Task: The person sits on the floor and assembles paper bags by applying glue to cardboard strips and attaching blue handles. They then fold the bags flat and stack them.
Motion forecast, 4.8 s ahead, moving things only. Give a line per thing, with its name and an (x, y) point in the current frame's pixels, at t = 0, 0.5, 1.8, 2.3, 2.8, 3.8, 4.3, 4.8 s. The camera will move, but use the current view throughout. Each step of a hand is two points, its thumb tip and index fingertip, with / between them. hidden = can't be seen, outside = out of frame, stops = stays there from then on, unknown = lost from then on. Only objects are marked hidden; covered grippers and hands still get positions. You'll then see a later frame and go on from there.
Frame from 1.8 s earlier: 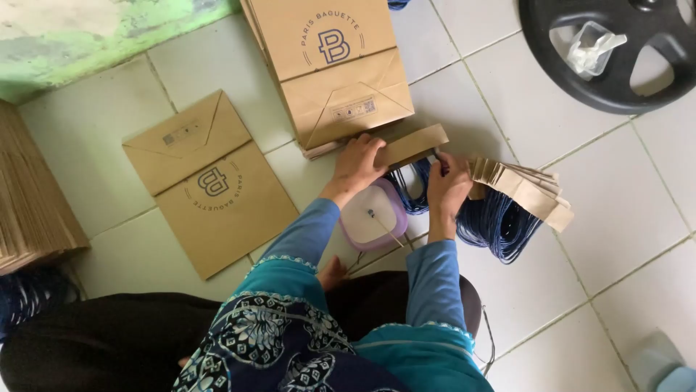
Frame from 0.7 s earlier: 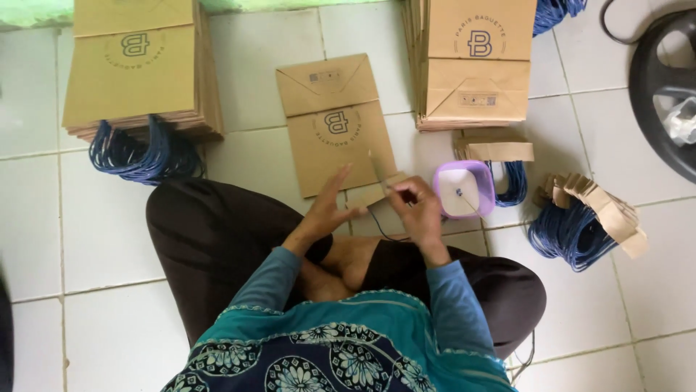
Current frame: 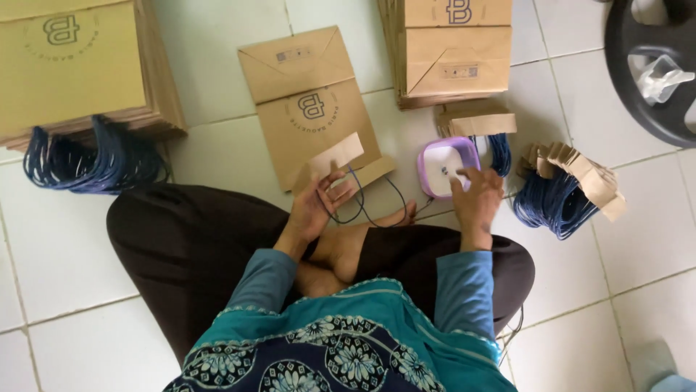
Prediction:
thin wooden glue applicator stick: (452, 180) (457, 174) (341, 185) (331, 188) (351, 179) (373, 163) (335, 182) (328, 189)
left hand: (314, 173)/(335, 170) (319, 171)/(339, 163) (340, 181)/(351, 165) (346, 188)/(353, 175) (345, 192)/(352, 166) (344, 193)/(354, 164) (344, 193)/(353, 172) (342, 190)/(352, 161)
right hand: (454, 179)/(459, 174) (466, 180)/(467, 184) (354, 191)/(356, 189) (343, 193)/(343, 193) (358, 186)/(357, 184) (381, 174)/(381, 171) (344, 188)/(346, 190) (335, 201)/(334, 197)

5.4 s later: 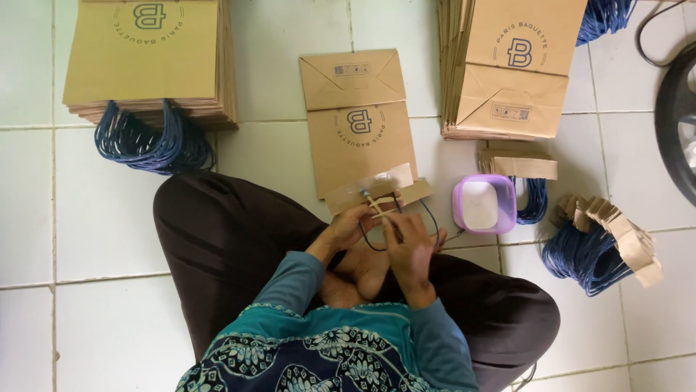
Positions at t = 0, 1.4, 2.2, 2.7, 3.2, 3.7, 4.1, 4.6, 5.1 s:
thin wooden glue applicator stick: (376, 207) (391, 201) (487, 205) (486, 216) (497, 201) (395, 206) (381, 213) (410, 206) (423, 202)
right hand: (383, 216)/(384, 216) (399, 213)/(400, 211) (494, 216)/(495, 213) (490, 221)/(489, 221) (507, 218)/(506, 212) (410, 218)/(410, 215) (388, 222)/(388, 220) (418, 219)/(417, 217) (432, 214)/(431, 211)

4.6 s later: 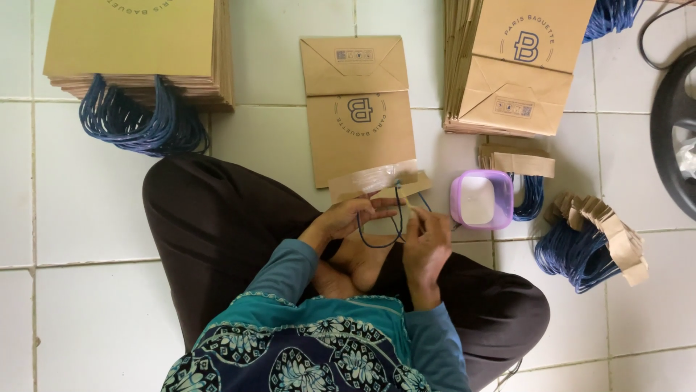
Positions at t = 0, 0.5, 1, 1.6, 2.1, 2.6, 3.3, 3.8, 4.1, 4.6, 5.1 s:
thin wooden glue applicator stick: (408, 200) (420, 197) (424, 199) (416, 200) (398, 200) (387, 202) (389, 201) (474, 215) (481, 213) (494, 207) (367, 197)
left hand: (374, 211)/(396, 180) (377, 213)/(398, 183) (374, 214)/(396, 183) (376, 214)/(397, 183) (377, 217)/(397, 194) (382, 217)/(395, 203) (384, 212)/(393, 195) (378, 205)/(402, 196) (375, 207)/(401, 193) (384, 206)/(400, 189) (387, 199)/(396, 187)
right hand: (415, 214)/(414, 211) (429, 209)/(428, 207) (432, 210)/(432, 206) (421, 212)/(420, 208) (406, 215)/(404, 209) (394, 212)/(393, 209) (396, 214)/(397, 208) (477, 219)/(477, 218) (484, 219)/(484, 217) (499, 217)/(500, 211) (378, 208)/(378, 202)

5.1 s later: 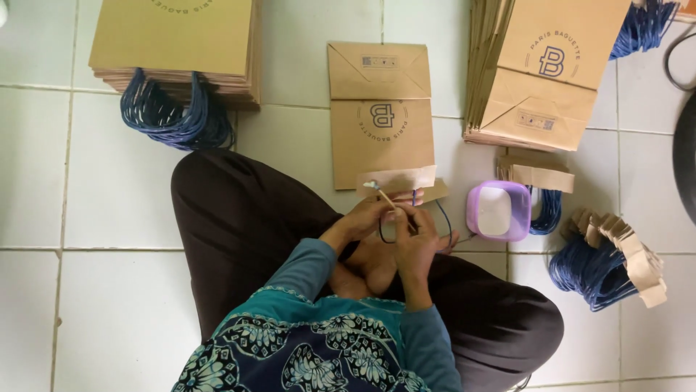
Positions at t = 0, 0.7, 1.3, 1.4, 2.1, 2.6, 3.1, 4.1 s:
left hand: (407, 202)/(415, 191) (410, 206)/(415, 200) (411, 204)/(415, 200) (412, 202)/(415, 199) (399, 211)/(404, 210) (402, 209)/(408, 210) (416, 203)/(425, 197) (396, 200)/(410, 195)
right hand: (397, 210)/(397, 205) (411, 209)/(410, 207) (410, 210)/(407, 207) (398, 209)/(396, 207) (388, 206)/(387, 201) (390, 201)/(388, 195) (400, 203)/(398, 199) (387, 202)/(385, 196)

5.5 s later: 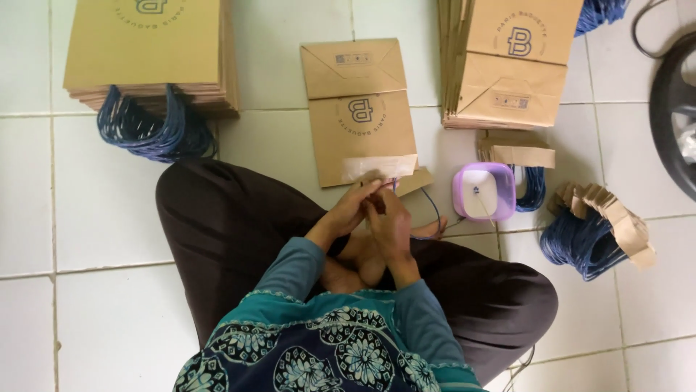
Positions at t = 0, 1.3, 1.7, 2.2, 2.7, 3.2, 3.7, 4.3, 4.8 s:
brown paper bag with logo: (359, 111) (360, 113) (338, 83) (339, 78) stops
blue cord handle with cardboard strip: (378, 170) (501, 196) (466, 180) (405, 166) (355, 161) (371, 158) (366, 161) stops
left hand: (382, 180)/(393, 178) (376, 173)/(373, 157) (342, 150)/(341, 134) (344, 148)/(341, 146) (342, 138)/(342, 137) (346, 141)/(345, 140) (348, 148)/(347, 145) stops
right hand: (365, 199)/(371, 194) (490, 180)/(500, 183) (455, 185)/(456, 181) (421, 177)/(423, 174) (381, 163)/(382, 160) (391, 154)/(394, 151) (383, 154)/(385, 152) stops

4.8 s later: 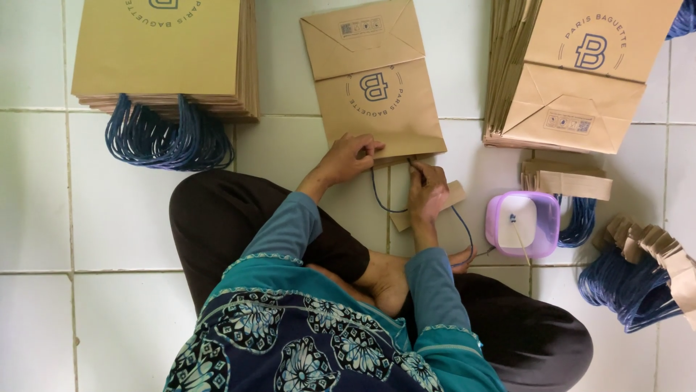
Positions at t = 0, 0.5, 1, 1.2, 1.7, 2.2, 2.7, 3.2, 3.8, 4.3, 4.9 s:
left hand: (372, 160)/(372, 159) (372, 160)/(371, 158) (371, 159)/(371, 158) (374, 158)/(372, 156) (373, 159)/(373, 156) (374, 158)/(373, 157) (371, 161)/(372, 160) (373, 161)/(374, 159) (372, 160)/(372, 158) (375, 165)/(374, 162) (383, 153)/(390, 127)
right hand: (413, 167)/(414, 165) (413, 168)/(413, 165) (384, 176)/(388, 171) (375, 182)/(378, 174) (377, 182)/(374, 176) (377, 181)/(374, 174) (378, 181)/(374, 175) (378, 179)/(374, 174) (378, 178)/(374, 174) (381, 166)/(391, 149) (384, 131)/(392, 106)

